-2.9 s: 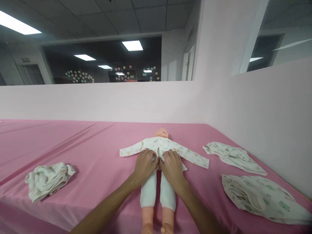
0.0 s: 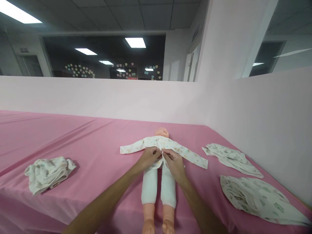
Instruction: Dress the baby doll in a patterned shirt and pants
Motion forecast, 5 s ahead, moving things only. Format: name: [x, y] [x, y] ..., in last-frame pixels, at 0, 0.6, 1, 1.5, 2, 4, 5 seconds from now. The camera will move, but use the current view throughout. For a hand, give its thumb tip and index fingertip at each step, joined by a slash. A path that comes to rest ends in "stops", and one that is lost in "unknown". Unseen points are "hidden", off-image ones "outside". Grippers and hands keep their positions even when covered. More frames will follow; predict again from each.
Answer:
white patterned baby pants: [49, 174] [49, 174] [49, 174] [49, 174] [49, 174] [49, 174] [90, 163]
left hand: [162, 151]/[159, 157] [162, 152]/[157, 158] [161, 154]/[157, 157] [160, 154]/[156, 158] [160, 152]/[156, 156] [150, 142]/[152, 146] [68, 149]/[70, 153]
right hand: [163, 153]/[161, 150] [163, 153]/[162, 152] [162, 153]/[162, 152] [162, 154]/[162, 151] [162, 153]/[159, 152] [168, 145]/[168, 146] [128, 168]/[129, 156]

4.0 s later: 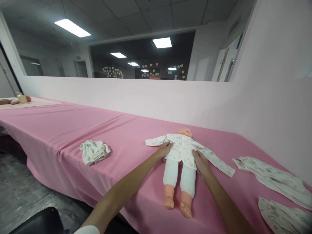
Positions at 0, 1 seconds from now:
white patterned baby pants: [95, 151] [127, 150]
white patterned baby shirt: [182, 147] [187, 151]
left hand: [174, 142]/[174, 147] [113, 137]/[113, 140]
right hand: [192, 149]/[191, 150] [157, 162]/[158, 152]

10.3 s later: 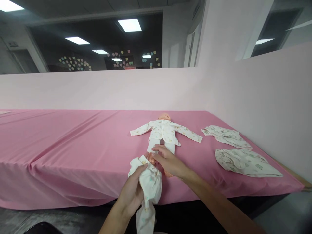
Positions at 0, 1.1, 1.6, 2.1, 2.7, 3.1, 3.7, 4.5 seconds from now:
white patterned baby pants: [150, 185] [155, 180] [157, 177] [160, 166] [158, 168] [160, 173] [166, 156] [169, 161]
left hand: [149, 164]/[150, 157] [151, 156]/[156, 152] [156, 159]/[155, 155] [154, 154]/[148, 146] [149, 154]/[144, 144] [146, 148]/[145, 141] [147, 165]/[144, 156] [165, 150]/[162, 144]

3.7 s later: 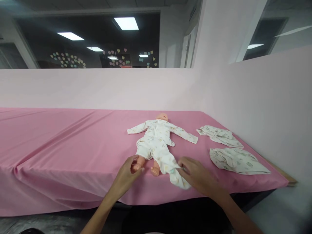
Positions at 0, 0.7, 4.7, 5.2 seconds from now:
baby doll: [157, 139] [166, 139] stops
left hand: [142, 165]/[140, 156] [161, 150]/[158, 144] unknown
right hand: [179, 167]/[183, 171] [164, 143]/[163, 141] [196, 167]/[192, 159] [173, 157]/[174, 155]

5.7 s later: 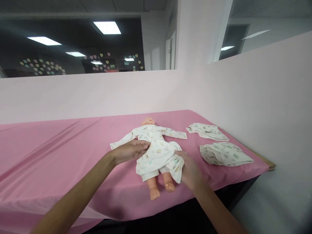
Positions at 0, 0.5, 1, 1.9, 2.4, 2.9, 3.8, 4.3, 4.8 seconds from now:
white patterned baby pants: [160, 159] [156, 169] [156, 180] [165, 174] [169, 171] [173, 168] [176, 167] [173, 170] [172, 164]
left hand: [151, 146]/[156, 149] [158, 154]/[155, 161] [158, 162]/[162, 166] [166, 163]/[171, 159] [166, 159]/[169, 162] [175, 188]/[176, 166] [175, 176]/[178, 160] [168, 176]/[170, 181] [171, 165]/[171, 172]
right hand: [176, 149]/[171, 152] [160, 150]/[155, 149] [160, 161]/[157, 166] unknown

